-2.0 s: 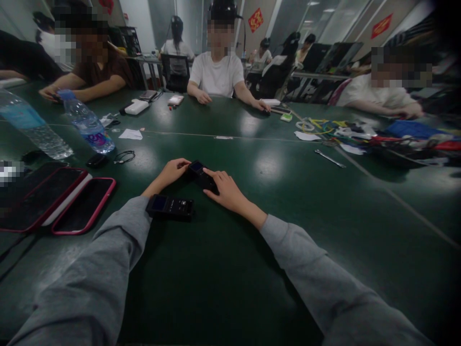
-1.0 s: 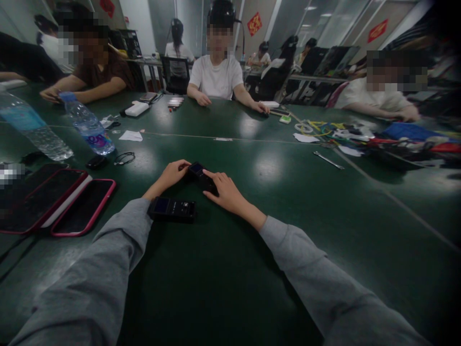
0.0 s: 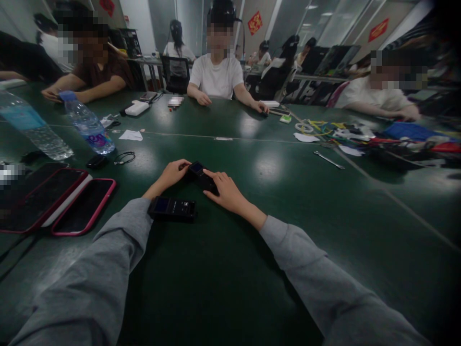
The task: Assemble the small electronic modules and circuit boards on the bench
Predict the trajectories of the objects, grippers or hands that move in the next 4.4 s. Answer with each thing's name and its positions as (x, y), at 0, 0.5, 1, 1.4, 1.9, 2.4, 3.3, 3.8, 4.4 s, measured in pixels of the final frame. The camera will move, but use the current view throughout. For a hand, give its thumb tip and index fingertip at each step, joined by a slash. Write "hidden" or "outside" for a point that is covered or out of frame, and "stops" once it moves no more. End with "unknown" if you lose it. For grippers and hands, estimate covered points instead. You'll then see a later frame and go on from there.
black plastic device casing: (202, 177) (203, 177) (203, 176) (203, 176) (203, 176) (203, 176) (212, 174) (246, 167) (248, 168)
left hand: (189, 167)/(193, 166) (190, 167)/(192, 166) (189, 167)/(192, 166) (189, 167)/(192, 166) (189, 167)/(192, 166) (189, 166)/(192, 165) (187, 166)/(191, 165) (186, 164)/(189, 163) (154, 155)/(156, 152)
right hand: (206, 192)/(204, 170) (206, 192)/(205, 170) (206, 192)/(204, 170) (206, 192)/(205, 170) (206, 191)/(204, 170) (207, 192)/(205, 170) (216, 185)/(215, 166) (247, 173)/(250, 162) (178, 218)/(170, 193)

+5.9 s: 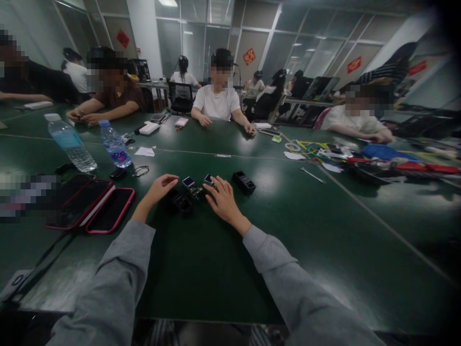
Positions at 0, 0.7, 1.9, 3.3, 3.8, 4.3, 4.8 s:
black plastic device casing: (244, 182) (244, 182) (239, 182) (232, 185) (235, 184) (277, 212) (374, 232)
black plastic device casing: (179, 203) (188, 192) (190, 188) stops
green circuit board with small screen: (192, 188) (204, 186) stops
left hand: (178, 181)/(179, 178) (195, 184)/(203, 177) (193, 177)/(196, 172) stops
right hand: (209, 196)/(205, 185) (219, 195)/(219, 185) (236, 184)/(235, 175) (241, 183)/(238, 181) (236, 188)/(240, 177) (280, 222)/(281, 206) (373, 230)/(391, 215)

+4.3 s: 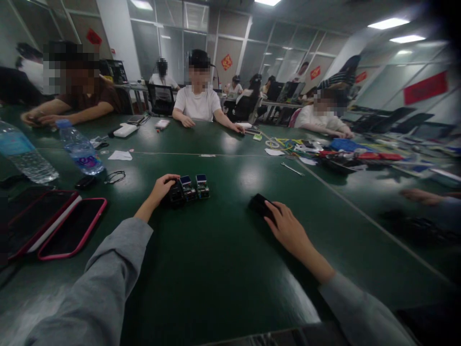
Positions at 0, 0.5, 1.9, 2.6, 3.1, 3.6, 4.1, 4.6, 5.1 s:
black plastic device casing: (264, 208) (352, 217) (343, 215) stops
right hand: (268, 218)/(267, 202) (350, 215)/(362, 200) (210, 191)/(212, 182) (215, 188)/(213, 182) (205, 197)/(205, 185) (207, 197)/(207, 182) (209, 197)/(207, 183) (207, 198)/(205, 185) (207, 198)/(204, 185)

